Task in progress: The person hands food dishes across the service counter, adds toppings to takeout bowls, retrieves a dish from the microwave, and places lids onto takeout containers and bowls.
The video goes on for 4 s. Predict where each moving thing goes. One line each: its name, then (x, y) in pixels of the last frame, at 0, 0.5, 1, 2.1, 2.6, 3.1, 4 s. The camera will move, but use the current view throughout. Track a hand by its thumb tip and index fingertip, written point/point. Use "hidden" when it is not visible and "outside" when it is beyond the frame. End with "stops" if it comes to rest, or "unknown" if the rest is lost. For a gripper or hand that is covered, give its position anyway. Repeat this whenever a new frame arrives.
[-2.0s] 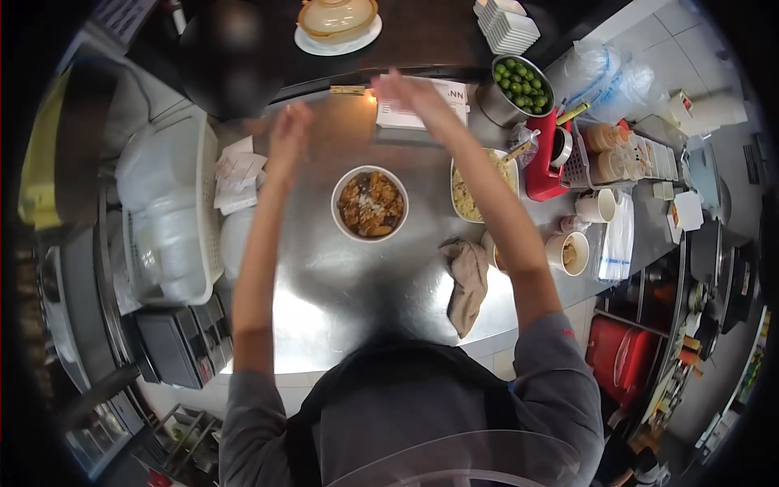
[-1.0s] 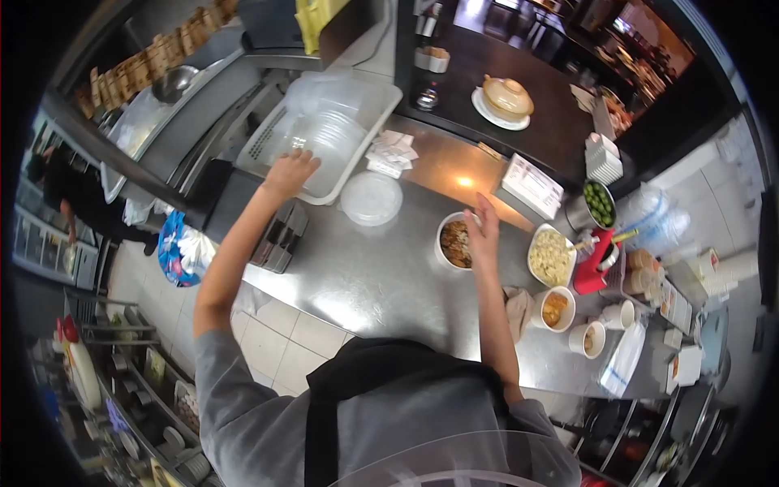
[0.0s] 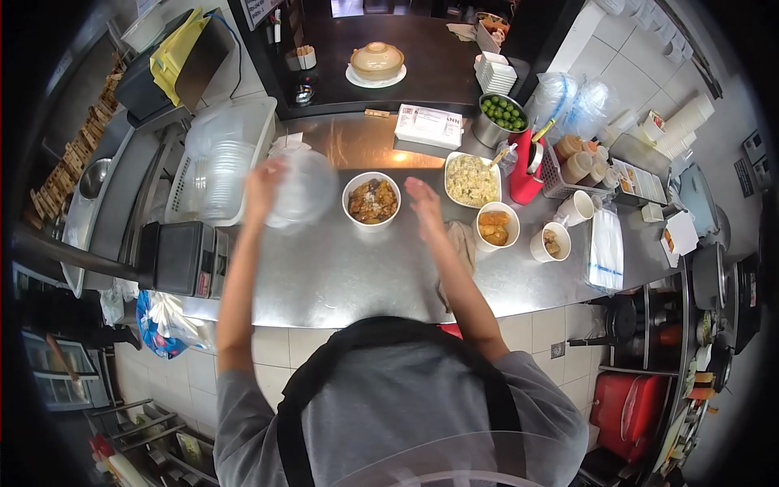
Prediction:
large clear plastic lid: (302, 186) (371, 198) (369, 202) (377, 202) (377, 202) (371, 202) (371, 199)
left hand: (277, 167)/(279, 165) (352, 184)/(353, 178) (350, 177)/(339, 170) (532, 171)/(535, 187) (528, 166)/(526, 168) (348, 187)/(345, 185) (201, 181)/(190, 174)
right hand: (417, 182)/(410, 179) (396, 188)/(404, 174) (384, 175)/(394, 175) (558, 228)/(572, 222) (542, 268)/(539, 262) (400, 218)/(397, 220) (399, 184)/(412, 166)

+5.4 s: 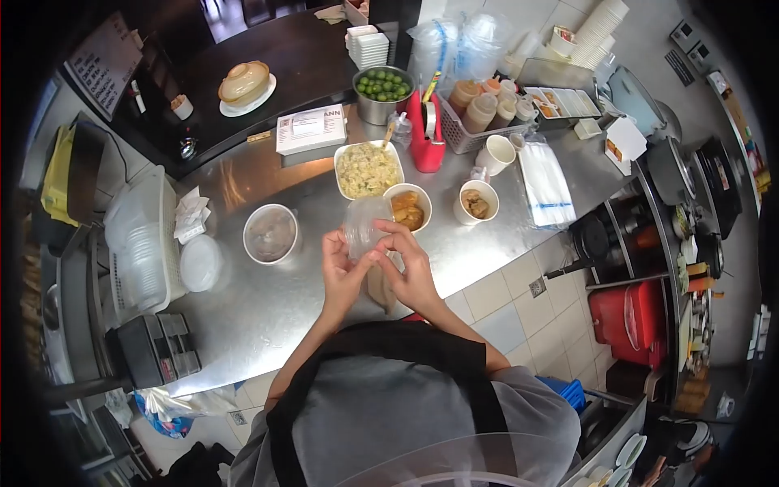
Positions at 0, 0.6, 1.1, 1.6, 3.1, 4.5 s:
small clear plastic lid: (369, 228) (375, 238) (462, 222) (479, 199) stops
small clear plastic lid: (358, 233) (364, 242) (350, 253) (344, 293) (114, 307) hidden
left hand: (374, 254)/(353, 237) (373, 264)/(350, 235) (328, 269)/(327, 235) (323, 294)/(327, 269) (110, 311)/(109, 295) (147, 287)/(139, 247)
right hand: (380, 256)/(382, 252) (381, 266)/(382, 262) (465, 227)/(463, 225) (494, 203)/(510, 197) (120, 250)/(119, 249) (337, 170)/(338, 153)

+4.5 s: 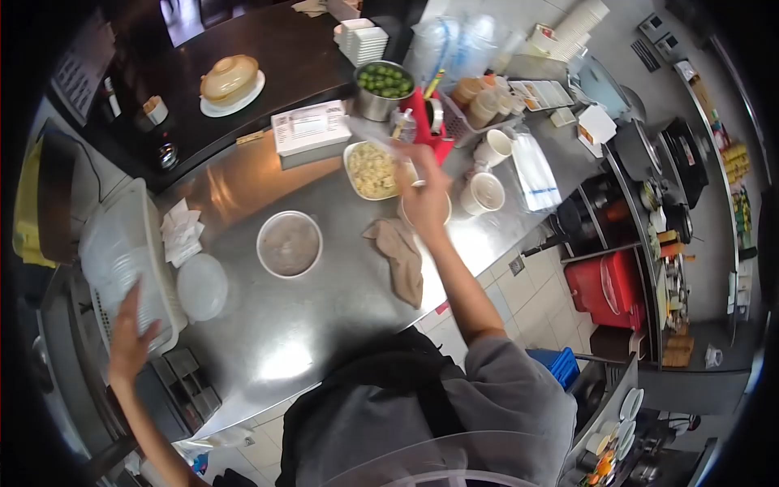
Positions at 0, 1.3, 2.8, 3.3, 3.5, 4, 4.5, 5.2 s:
paper bowl of orange fried food: (424, 207) (447, 212) (522, 212) (522, 212) (507, 218) (478, 218) (455, 224) (455, 224)
medium clear plastic lid: (380, 138) (468, 203) (522, 211) (522, 211) (507, 217) (477, 217) (455, 223) (455, 223)
left hand: (158, 330)/(140, 282) (410, 197)/(401, 200) (446, 151)/(439, 150) (440, 208)/(434, 196) (435, 206)/(423, 198) (428, 203)/(422, 198) (440, 133)/(446, 151) (441, 151)/(438, 153)
right hand: (393, 172)/(395, 154) (437, 190)/(436, 195) (502, 227)/(501, 222) (478, 240)/(474, 243) (483, 231)/(475, 230) (483, 212)/(471, 214) (448, 132)/(448, 136) (495, 231)/(495, 231)

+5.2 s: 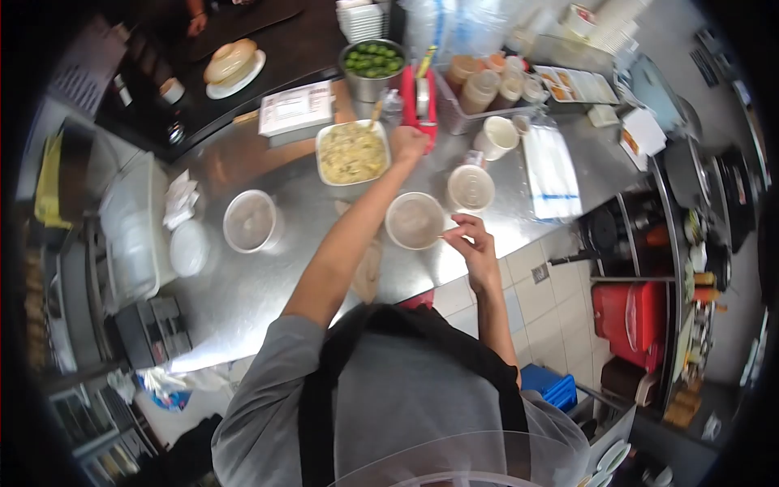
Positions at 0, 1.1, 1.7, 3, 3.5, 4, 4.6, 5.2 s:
paper bowl of orange fried food: (415, 222) (414, 226) (416, 211) (401, 204) stops
small paper bowl of food: (470, 190) (470, 190) (470, 190) (485, 208) (497, 211) (497, 218) (497, 218) (488, 217)
small clear plastic lid: (470, 187) (470, 187) (470, 187) (486, 207) (498, 210) (498, 216) (498, 216) (488, 215)
medium clear plastic lid: (415, 220) (414, 225) (416, 210) (402, 203) stops
left hand: (423, 137)/(421, 139) (404, 205)/(409, 191) (389, 183)/(405, 187) (474, 183)/(469, 179) (477, 187)/(472, 184) (415, 131)/(426, 137) (435, 139)/(432, 138) (462, 204)/(445, 194)
right hand: (445, 239)/(446, 238) (434, 256)/(438, 251) (456, 214)/(437, 205) (498, 195)/(497, 190) (499, 184)/(506, 179) (435, 125)/(453, 115) (475, 243)/(471, 238) (508, 224)/(506, 223)

